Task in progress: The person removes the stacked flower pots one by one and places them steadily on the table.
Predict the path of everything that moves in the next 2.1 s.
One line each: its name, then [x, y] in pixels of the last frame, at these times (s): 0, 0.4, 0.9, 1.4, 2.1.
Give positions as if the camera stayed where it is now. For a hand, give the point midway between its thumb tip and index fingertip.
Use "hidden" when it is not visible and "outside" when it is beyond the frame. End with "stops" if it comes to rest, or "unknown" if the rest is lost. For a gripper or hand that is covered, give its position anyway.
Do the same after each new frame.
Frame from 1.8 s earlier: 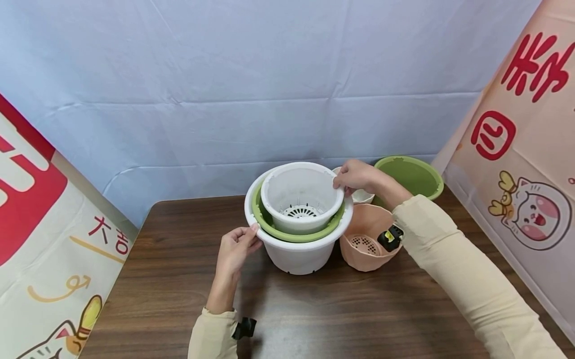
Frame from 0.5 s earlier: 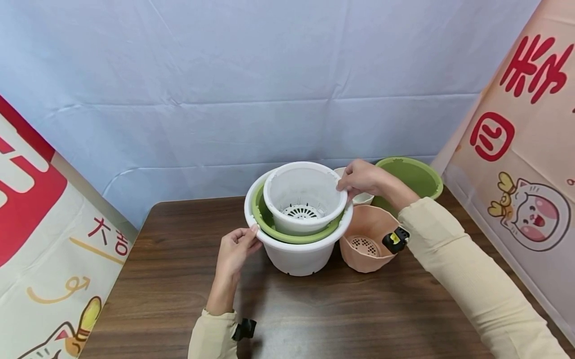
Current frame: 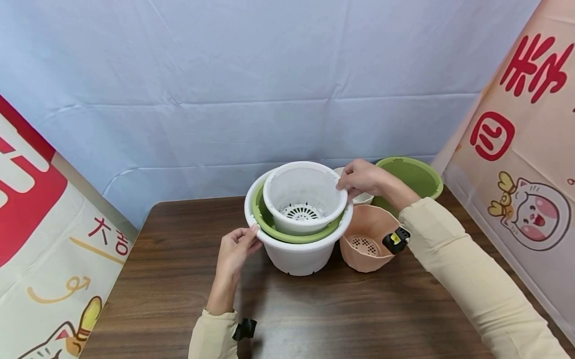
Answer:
medium white flower pot: [305, 197] [304, 197] [305, 195] [306, 190] [311, 181]
right hand: [344, 189] [344, 187] [346, 183] [347, 178] [354, 169]

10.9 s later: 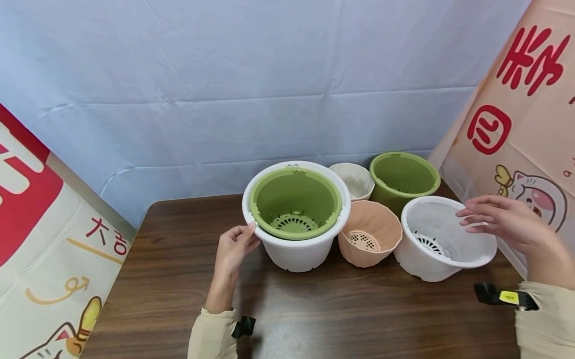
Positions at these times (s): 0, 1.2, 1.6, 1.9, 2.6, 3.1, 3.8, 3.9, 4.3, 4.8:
right hand: [473, 207] [421, 204] [403, 203] [392, 203] [366, 206] [353, 207] stops

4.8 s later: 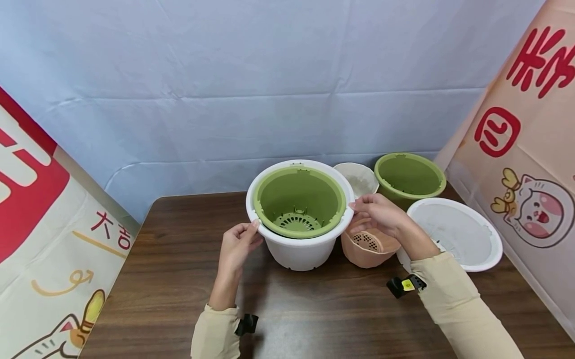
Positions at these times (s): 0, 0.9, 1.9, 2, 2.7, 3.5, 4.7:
left hand: [266, 225] [264, 223] [248, 207] [248, 204] [252, 195] [270, 204] [266, 199]

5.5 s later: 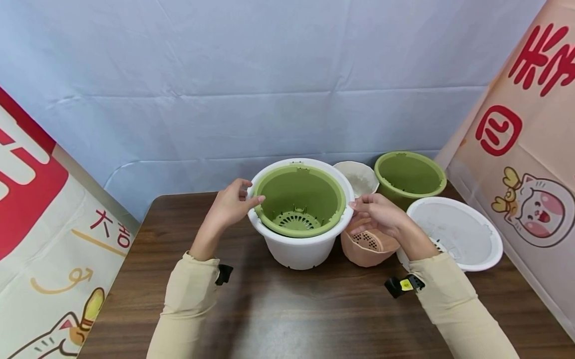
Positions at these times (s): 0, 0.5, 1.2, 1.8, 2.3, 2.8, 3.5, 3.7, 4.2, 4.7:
left hand: [264, 190] [266, 191] [271, 192] [272, 196] [274, 201] [269, 201] [268, 199] [268, 195] [267, 196] [263, 198]

